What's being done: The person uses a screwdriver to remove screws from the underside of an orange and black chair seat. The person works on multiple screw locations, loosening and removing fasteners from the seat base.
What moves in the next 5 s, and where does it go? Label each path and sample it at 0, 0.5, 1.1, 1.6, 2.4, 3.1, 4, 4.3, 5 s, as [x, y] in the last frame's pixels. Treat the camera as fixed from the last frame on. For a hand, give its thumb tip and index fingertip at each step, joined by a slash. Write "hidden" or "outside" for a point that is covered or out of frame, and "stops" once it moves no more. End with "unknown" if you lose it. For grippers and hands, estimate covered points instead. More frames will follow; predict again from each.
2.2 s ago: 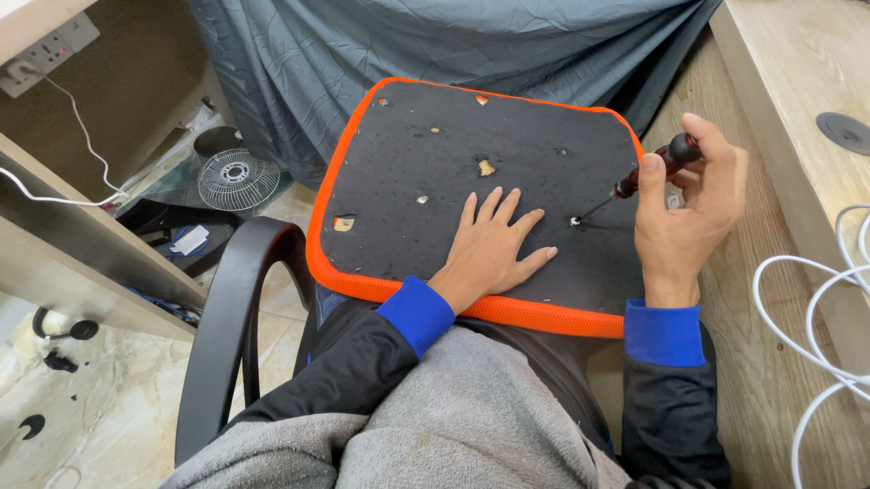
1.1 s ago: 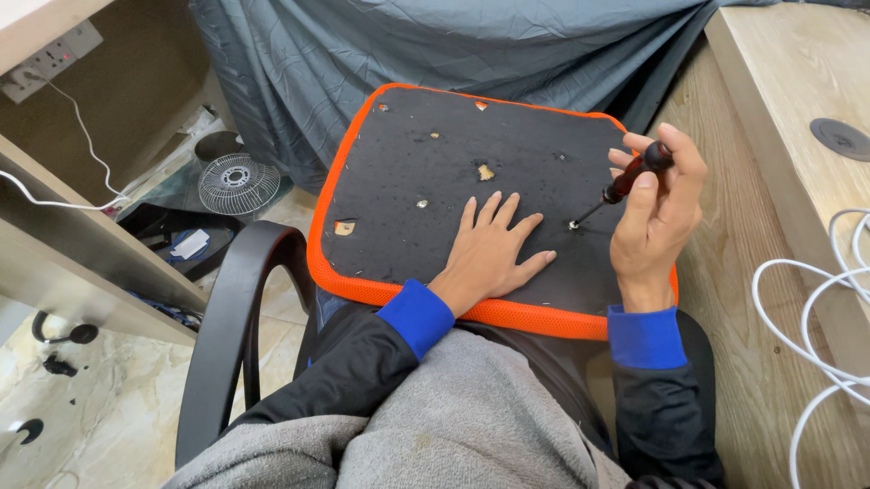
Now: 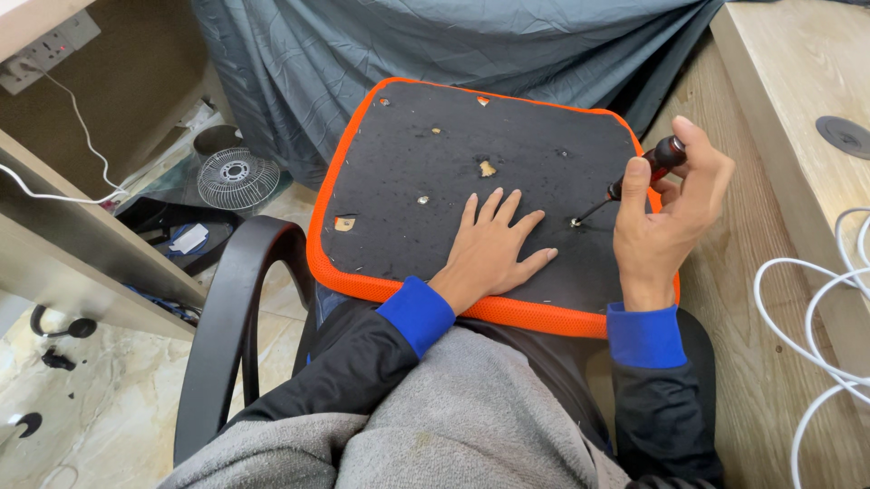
right hand: [638, 161]/[674, 129] [632, 166]/[670, 130] [657, 165]/[686, 125] [649, 171]/[674, 127] [644, 162]/[677, 130] [662, 172]/[693, 129] [658, 172]/[677, 136] [646, 163]/[678, 129] [663, 162]/[695, 130]

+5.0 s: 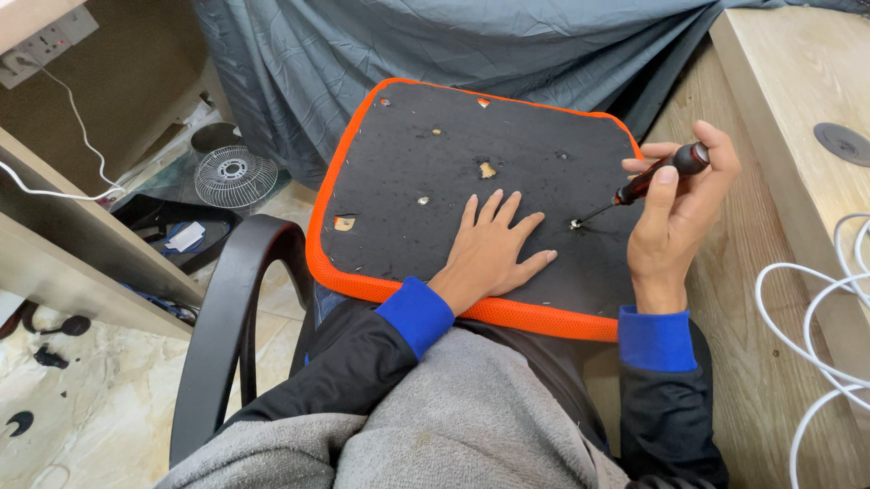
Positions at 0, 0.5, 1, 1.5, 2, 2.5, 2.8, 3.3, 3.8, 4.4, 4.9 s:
left hand: [550, 257]/[538, 213] [550, 257]/[539, 213] [550, 257]/[540, 213] [550, 257]/[538, 213] [566, 274]/[557, 204] [563, 276]/[546, 216] stops

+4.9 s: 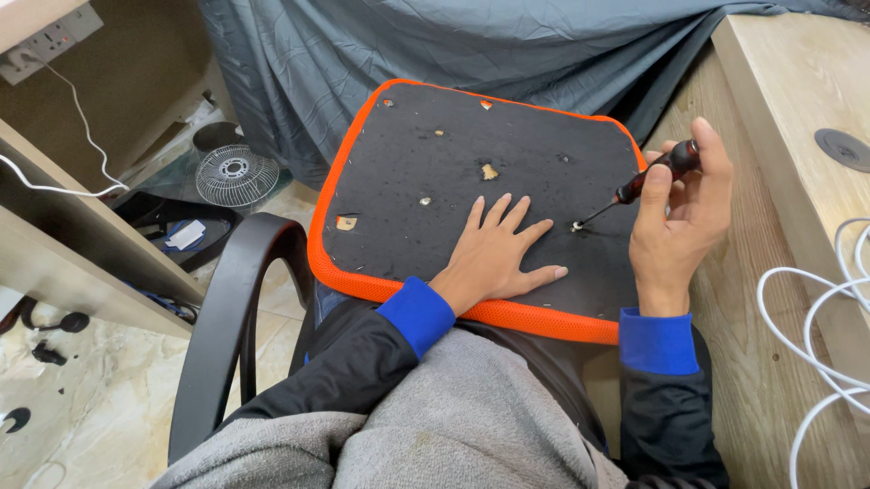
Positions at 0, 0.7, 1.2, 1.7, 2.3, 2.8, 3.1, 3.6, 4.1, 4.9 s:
right hand: [663, 167]/[697, 129] [674, 175]/[696, 139] [683, 175]/[712, 138] [665, 172]/[703, 132] [655, 171]/[701, 140] [638, 172]/[682, 142] [650, 172]/[690, 136] [661, 165]/[696, 130] [660, 166]/[703, 125] [663, 168]/[698, 132]

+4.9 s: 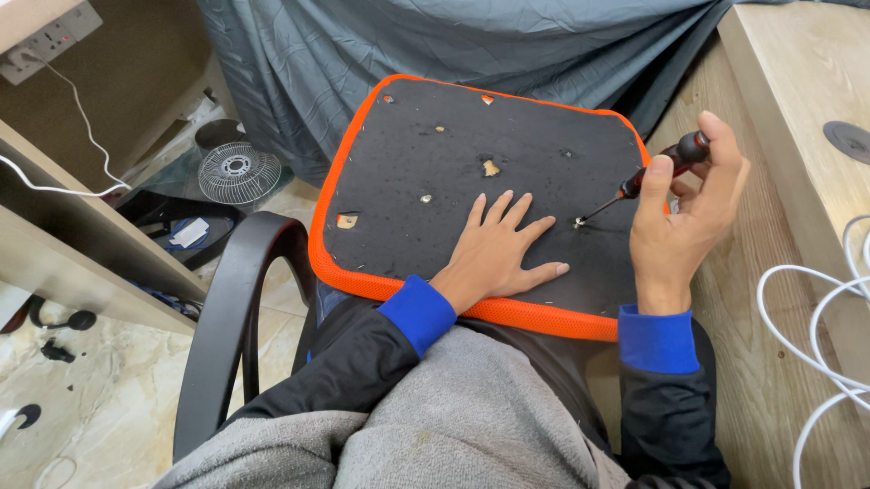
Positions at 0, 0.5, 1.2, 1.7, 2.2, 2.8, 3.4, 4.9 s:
red and black screwdriver: [640, 179] [624, 182] [630, 174] [613, 162] [623, 167] [637, 174] [617, 175] [616, 178]
right hand: [667, 164]/[703, 127] [635, 162]/[665, 127] [657, 154]/[674, 114] [616, 135]/[638, 96] [628, 144]/[659, 100] [657, 158]/[701, 111] [617, 168]/[652, 125] [619, 162]/[647, 129]

